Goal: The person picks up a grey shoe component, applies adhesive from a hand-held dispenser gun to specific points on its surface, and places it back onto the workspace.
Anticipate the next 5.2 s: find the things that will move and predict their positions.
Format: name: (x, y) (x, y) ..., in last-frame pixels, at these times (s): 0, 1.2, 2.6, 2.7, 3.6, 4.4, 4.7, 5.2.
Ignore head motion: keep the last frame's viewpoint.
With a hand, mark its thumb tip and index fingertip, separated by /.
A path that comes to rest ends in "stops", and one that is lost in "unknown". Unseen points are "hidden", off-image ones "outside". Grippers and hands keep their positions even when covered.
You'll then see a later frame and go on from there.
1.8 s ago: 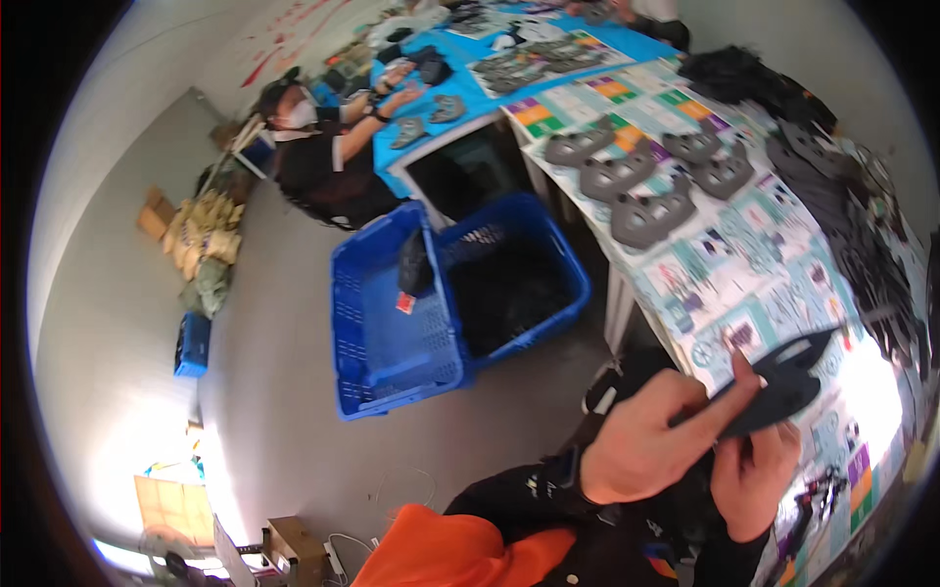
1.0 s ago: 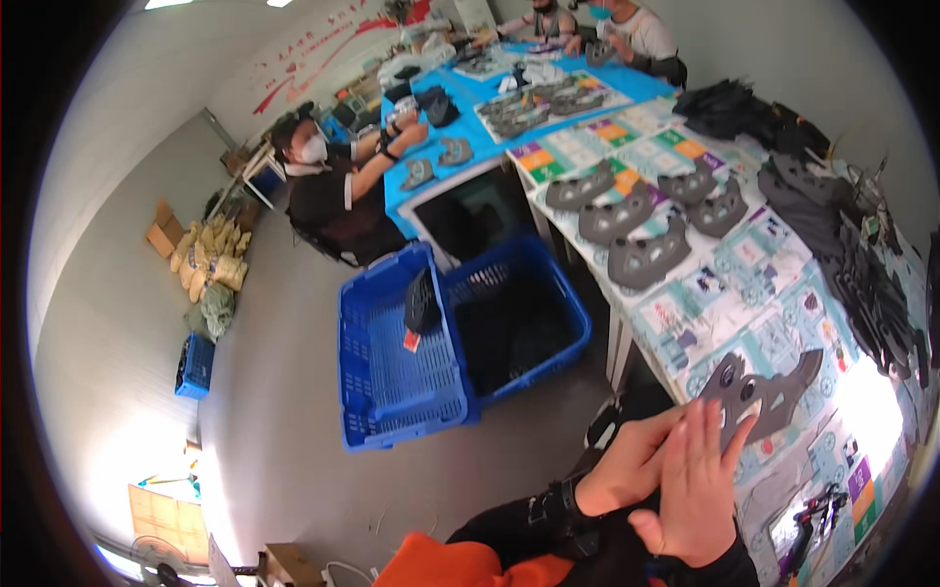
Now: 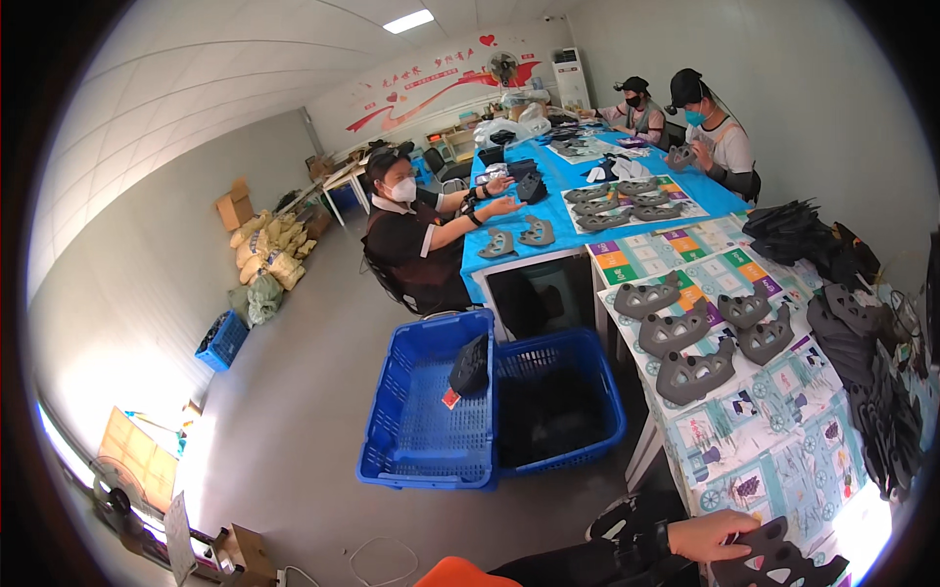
grey shoe component with cut-outs and black reverse side: (774, 562) (735, 573) (775, 528) (773, 524) (764, 530) (778, 535) stops
left hand: (743, 554)/(748, 540) (735, 538)/(745, 524) (755, 509)/(758, 498) (755, 509)/(759, 497) (757, 529)/(762, 515) (765, 527)/(769, 512) (765, 526)/(768, 512) (762, 520)/(772, 502)
right hand: (753, 586)/outside outside/(731, 579) outside outside unknown

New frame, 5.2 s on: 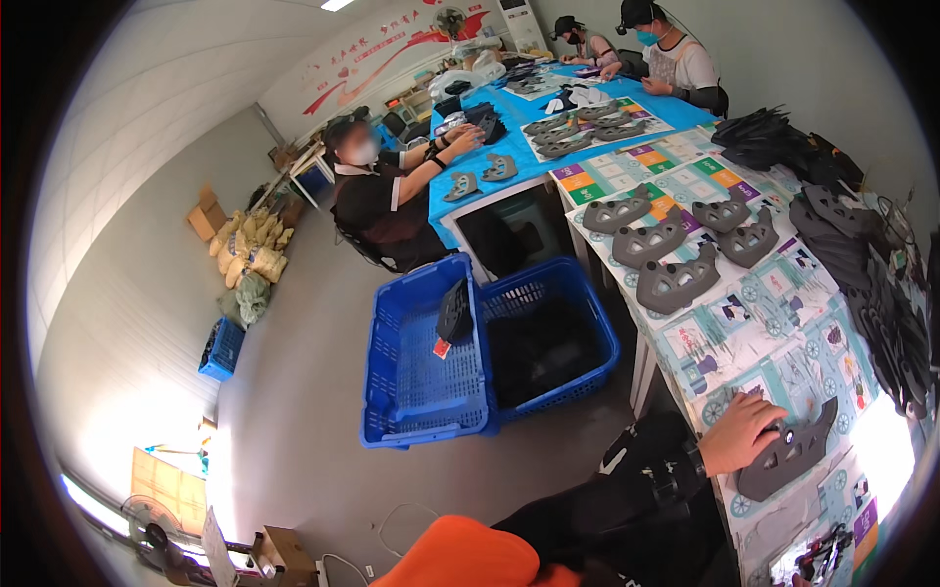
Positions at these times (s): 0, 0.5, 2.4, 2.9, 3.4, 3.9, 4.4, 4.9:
left hand: (774, 435)/(781, 415) (764, 415)/(777, 396) (777, 422)/(784, 400) (775, 421)/(782, 400) (777, 422)/(783, 400) (776, 418)/(782, 395) (777, 418)/(784, 400) (733, 434)/(749, 408)
right hand: (787, 577)/(801, 575) outside/(781, 584) unknown

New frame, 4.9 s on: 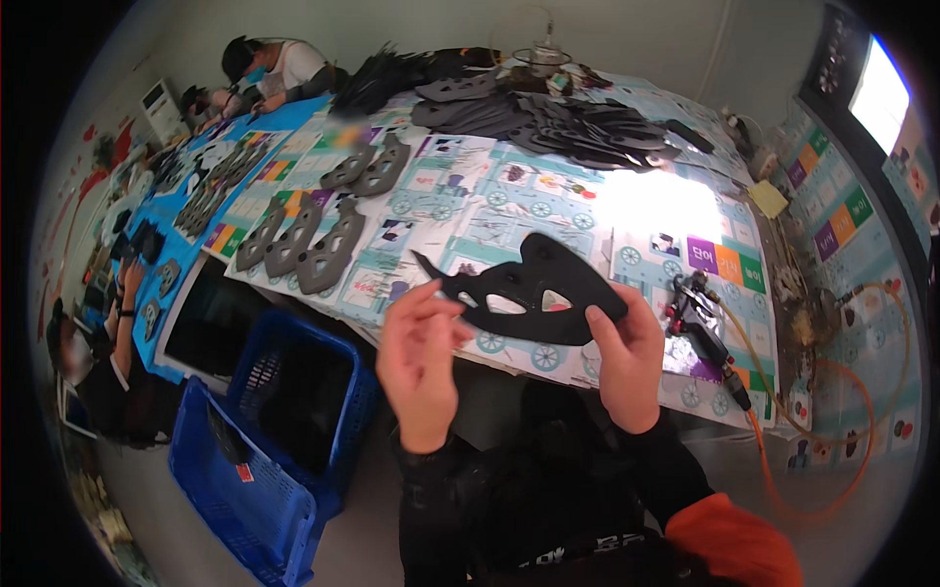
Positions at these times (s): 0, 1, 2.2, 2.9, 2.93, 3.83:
grey shoe component with cut-outs and black reverse side: (532, 295) (483, 331) (506, 326) (516, 316) stops
left hand: (438, 317)/(433, 285) (463, 371)/(466, 368) (348, 529)/(456, 437) (499, 421)/(475, 429) (487, 422)/(466, 431) (442, 430)/(430, 440)
right hand: (592, 313)/(599, 293) (546, 352)/(546, 312) (562, 344)/(562, 308) (574, 336)/(577, 300) stops

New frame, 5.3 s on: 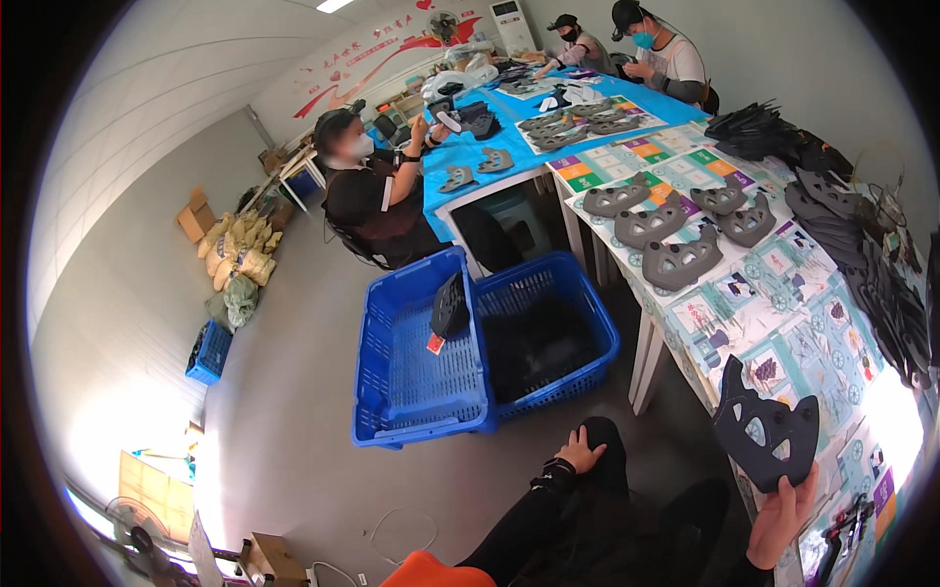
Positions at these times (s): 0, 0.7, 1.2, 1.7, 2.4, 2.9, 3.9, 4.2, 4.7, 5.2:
grey shoe component with cut-outs and black reverse side: (765, 430) (765, 434) (766, 435) hidden hidden (765, 432) (762, 435) (761, 432) (762, 440) (710, 439)

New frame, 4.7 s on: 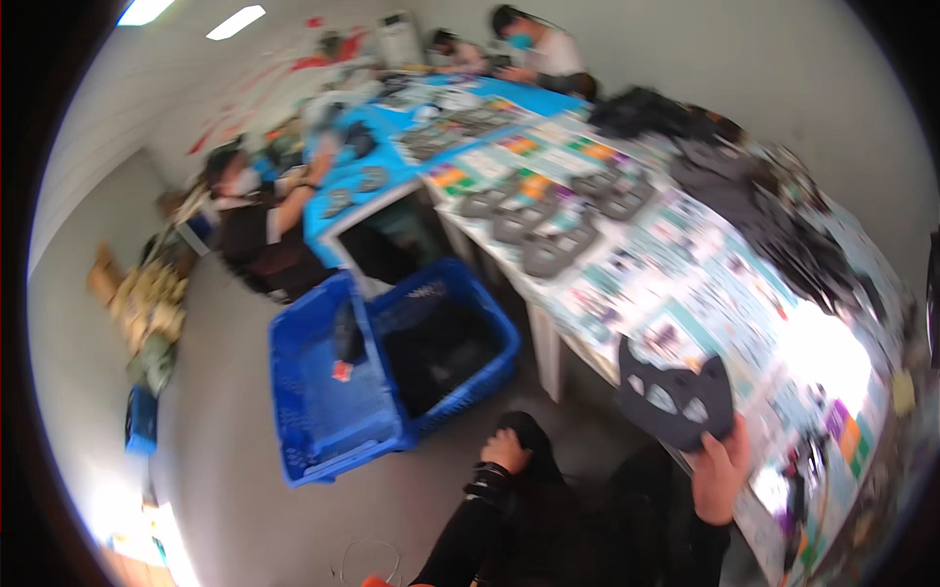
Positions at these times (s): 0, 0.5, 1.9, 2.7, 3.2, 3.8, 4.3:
grey shoe component with cut-outs and black reverse side: (674, 399) (619, 410) (590, 382) (613, 385) (668, 372) (702, 370) (702, 369)
left hand: (529, 451)/(508, 435) (560, 458)/(554, 433) (532, 367)/(545, 356) (558, 368)/(570, 359) (625, 382)/(632, 362) (631, 417)/(653, 377) (634, 418)/(652, 375)
right hand: (705, 440)/(722, 403) (659, 466)/(657, 454) (733, 460)/(642, 422) (661, 585)/outside (666, 452)/(673, 424) (731, 412)/(738, 398) (730, 415)/(740, 401)

